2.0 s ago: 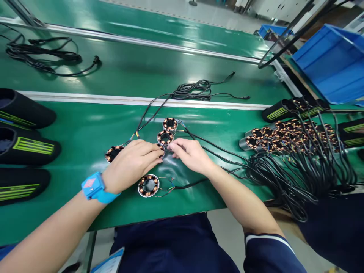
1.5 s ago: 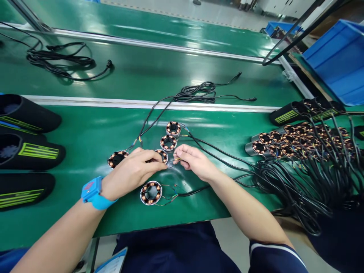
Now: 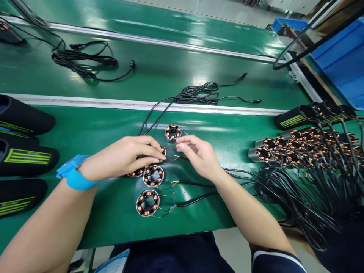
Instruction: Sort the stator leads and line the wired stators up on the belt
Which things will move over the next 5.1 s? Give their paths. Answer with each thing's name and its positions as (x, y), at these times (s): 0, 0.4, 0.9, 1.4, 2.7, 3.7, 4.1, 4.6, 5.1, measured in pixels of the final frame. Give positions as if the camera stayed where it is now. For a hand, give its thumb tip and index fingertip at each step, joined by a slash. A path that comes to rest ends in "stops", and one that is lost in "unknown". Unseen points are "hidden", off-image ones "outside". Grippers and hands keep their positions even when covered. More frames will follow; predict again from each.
copper-wound stator with cord: (115, 169) (115, 169) (115, 169) (115, 165) (77, 151) (91, 149) (98, 146) (109, 133) (186, 99)
copper-wound stator with cord: (135, 171) (135, 171) (135, 171) (137, 166) (110, 167) (106, 170) (107, 165) (104, 151) (175, 108)
bundle of black power cords: (198, 94) (198, 94) (198, 94) (198, 94) (198, 94) (194, 98) (204, 97) (251, 130) outside
left hand: (160, 156)/(165, 157) (176, 136)/(177, 132) (171, 135)/(178, 141) (131, 179)/(132, 168) (115, 179)/(119, 171) (99, 163)/(99, 153) (100, 158)/(97, 153) (100, 139)/(105, 138) (174, 102)/(181, 104)
right hand: (181, 142)/(179, 142) (183, 126)/(181, 133) (186, 125)/(187, 131) (185, 115)/(180, 116) (96, 146)/(109, 152) (205, 99)/(199, 85) (214, 101)/(216, 94) unknown

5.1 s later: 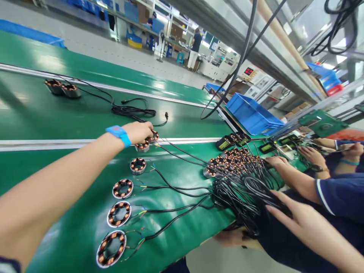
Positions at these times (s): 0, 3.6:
copper-wound stator with cord: (111, 249) (189, 170)
left hand: (141, 141)/(148, 141) (198, 182)/(201, 164)
right hand: (267, 203)/(264, 192) (249, 253)/(245, 236)

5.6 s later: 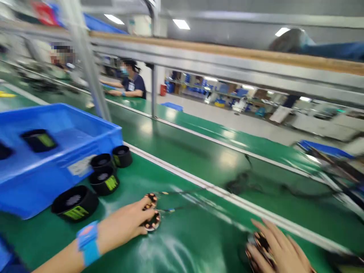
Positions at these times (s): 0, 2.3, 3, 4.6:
copper-wound stator with cord: (259, 249) hidden outside outside
copper-wound stator with cord: (151, 221) (139, 223) stops
black housing with green stripes: (75, 203) (195, 271) outside outside
left hand: (146, 231)/(152, 227) outside/(204, 252) outside/(203, 255) unknown

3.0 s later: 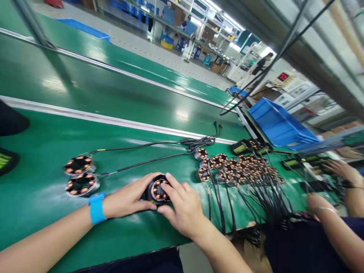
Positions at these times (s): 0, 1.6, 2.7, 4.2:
copper-wound stator with cord: (160, 190) (163, 190) (163, 190) (172, 196)
copper-wound stator with cord: hidden (241, 166) (188, 175) (188, 174)
black housing with green stripes: (156, 191) (163, 193) (163, 193) (172, 198)
right hand: (156, 207)/(161, 183) (238, 179)/(240, 170) (185, 182)/(190, 166) (190, 246)/(196, 232)

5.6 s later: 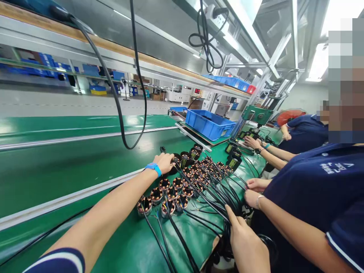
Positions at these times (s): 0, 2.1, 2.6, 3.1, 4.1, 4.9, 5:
copper-wound stator with cord: hidden hidden hidden (136, 234) outside outside outside
right hand: (239, 224)/(227, 205) (142, 213)/(148, 204) (127, 200)/(131, 196) outside/(113, 251) outside (129, 226)/(139, 212) (132, 222)/(140, 207)

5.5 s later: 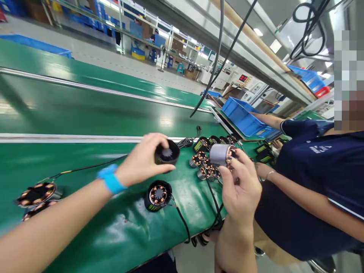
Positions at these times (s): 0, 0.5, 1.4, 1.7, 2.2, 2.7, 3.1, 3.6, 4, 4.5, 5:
copper-wound stator with cord: (159, 194) (159, 194) (159, 194) (161, 192) (172, 172) (173, 168) stops
copper-wound stator with cord: (222, 155) (184, 162) (180, 170) (180, 170) (188, 162) (184, 159) hidden hidden hidden hidden hidden
copper-wound stator with cord: (37, 195) (37, 195) (37, 195) (37, 195) (37, 195) (37, 195) (37, 199) (20, 203) (20, 203) (26, 198) (22, 200)
copper-wound stator with cord: (40, 212) (40, 212) (40, 212) (40, 212) (40, 212) (40, 212) (44, 220) (36, 222) (36, 218) (30, 220) (35, 214)
black housing with green stripes: (158, 196) (158, 196) (158, 196) (159, 194) (171, 174) stops
black housing with green stripes: (167, 153) (175, 170) (180, 172) (180, 172) (187, 164) (186, 159) stops
left hand: (170, 165)/(164, 149) (175, 183)/(181, 161) (157, 206)/(171, 161) (157, 208)/(179, 173) (168, 182)/(185, 158) (150, 221)/(161, 184) (37, 213)/(35, 201) (44, 223)/(36, 216) (35, 220)/(41, 215) (21, 209)/(49, 200) (46, 220)/(54, 212)
right hand: (221, 165)/(222, 157) (183, 167)/(180, 163) (198, 192)/(201, 177) (199, 241)/(205, 231) (207, 235)/(206, 234) (186, 195)/(187, 186) (136, 169)/(130, 155) (66, 197)/(73, 207) (64, 183)/(69, 187) (48, 179)/(61, 185) (62, 195)/(69, 203)

